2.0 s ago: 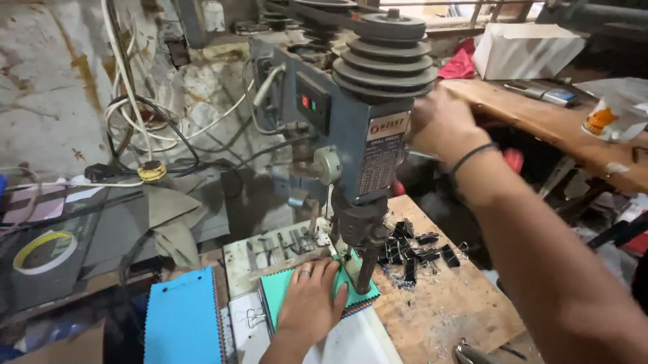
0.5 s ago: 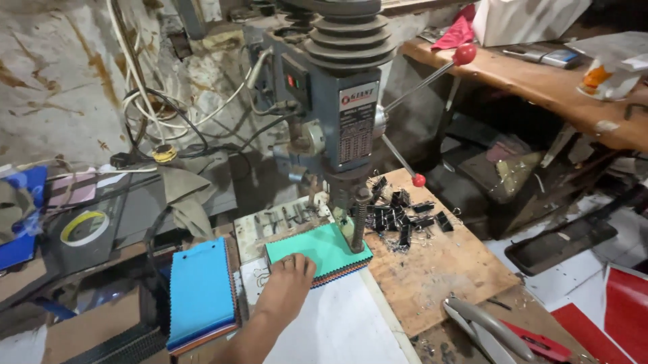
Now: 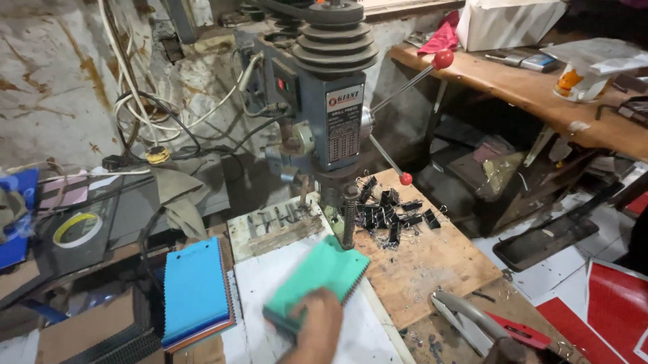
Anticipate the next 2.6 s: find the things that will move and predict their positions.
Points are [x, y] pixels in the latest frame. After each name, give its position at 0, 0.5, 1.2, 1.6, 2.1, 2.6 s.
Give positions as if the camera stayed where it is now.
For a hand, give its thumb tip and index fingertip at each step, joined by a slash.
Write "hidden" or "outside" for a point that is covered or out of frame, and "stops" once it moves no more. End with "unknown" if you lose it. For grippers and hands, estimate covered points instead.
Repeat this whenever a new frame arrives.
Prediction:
green and blue fabric swatch stack: [316, 284] [356, 349] outside outside [355, 360] [354, 361]
brown-handled screwdriver: hidden [442, 320] [352, 321] [356, 326] [419, 292] [392, 316]
left hand: [328, 318]/[327, 302] [344, 340]/[322, 322] [344, 334]/[330, 339] [343, 336]/[329, 324] [339, 335]/[318, 329] [340, 336]/[320, 330]

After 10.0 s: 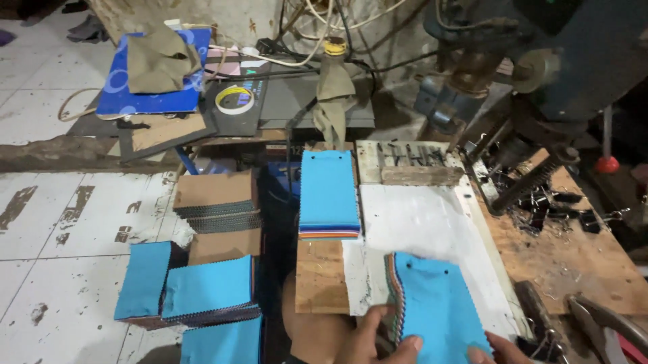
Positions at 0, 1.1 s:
green and blue fabric swatch stack: [437, 311] [327, 182]
left hand: [418, 338]/[395, 309] [307, 182]/[300, 179]

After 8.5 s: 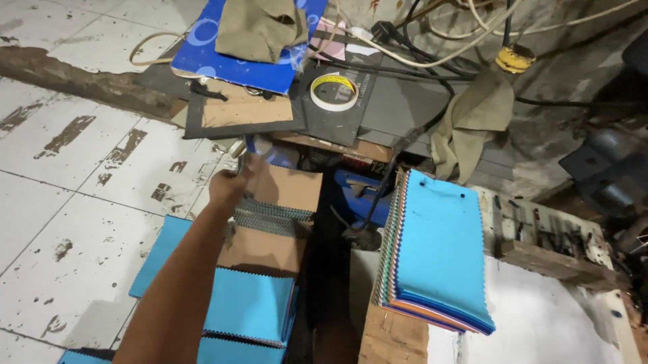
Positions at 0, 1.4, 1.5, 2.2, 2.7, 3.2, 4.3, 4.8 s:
brown fabric swatch stack: [281, 188] outside outside outside outside outside outside outside
left hand: [253, 163]/[245, 184] outside outside outside outside outside outside outside

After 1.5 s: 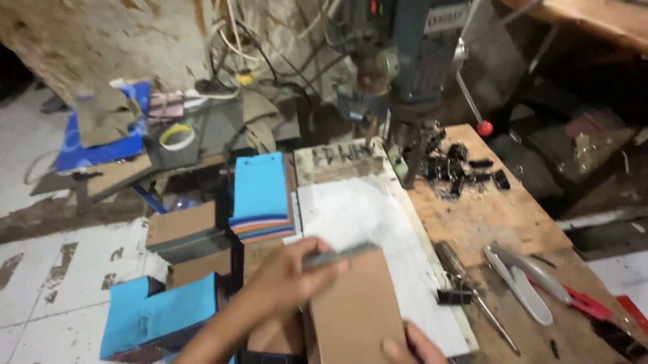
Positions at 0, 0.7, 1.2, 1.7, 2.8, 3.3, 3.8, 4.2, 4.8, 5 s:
brown fabric swatch stack: [356, 308] [356, 276] [359, 275] [362, 277] [373, 303] [372, 299] [356, 290] [349, 282] [348, 284] [355, 285]
gray plier stapler: [523, 278] [523, 278] [523, 278] [523, 278] [523, 278] [524, 280] [360, 287] [349, 292] [341, 284] [343, 293]
left hand: [345, 267]/[331, 268] [345, 348]/[348, 327] [341, 347]/[350, 330] [345, 345]/[347, 328] outside/[373, 356] [316, 258]/[320, 252] [321, 282]/[323, 270] [318, 284]/[323, 277] [318, 281]/[327, 276] [318, 280]/[327, 281]
right hand: [385, 342]/[376, 324] [403, 331]/[393, 312] [403, 328]/[396, 319] [403, 335]/[397, 323] [446, 346]/[430, 325] [520, 271]/[523, 254] [363, 302]/[343, 267] [347, 298]/[339, 272] [336, 291]/[336, 276] [344, 304]/[335, 274]

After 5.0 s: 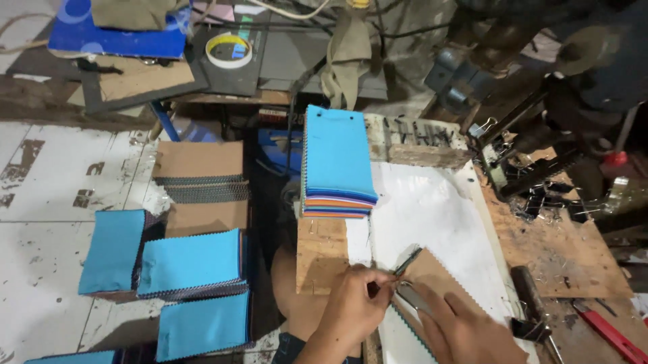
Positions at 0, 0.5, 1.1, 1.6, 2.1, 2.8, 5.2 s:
brown fabric swatch stack: [440, 301] [439, 305] [434, 300] [435, 305] [433, 308] [422, 290] [433, 234]
gray plier stapler: [425, 306] [431, 316] [444, 320] [432, 310] [457, 323] [618, 333] hidden
left hand: [391, 282]/[401, 285] [391, 283]/[393, 284] [386, 280]/[386, 283] [385, 280]/[388, 282] [383, 282]/[385, 285] [401, 257]/[417, 246] [138, 266]/[143, 275]
right hand: [423, 318]/[415, 280] [418, 325]/[421, 289] [411, 316]/[407, 283] [411, 321]/[407, 279] [431, 322]/[427, 283] [593, 311]/[594, 293] unknown

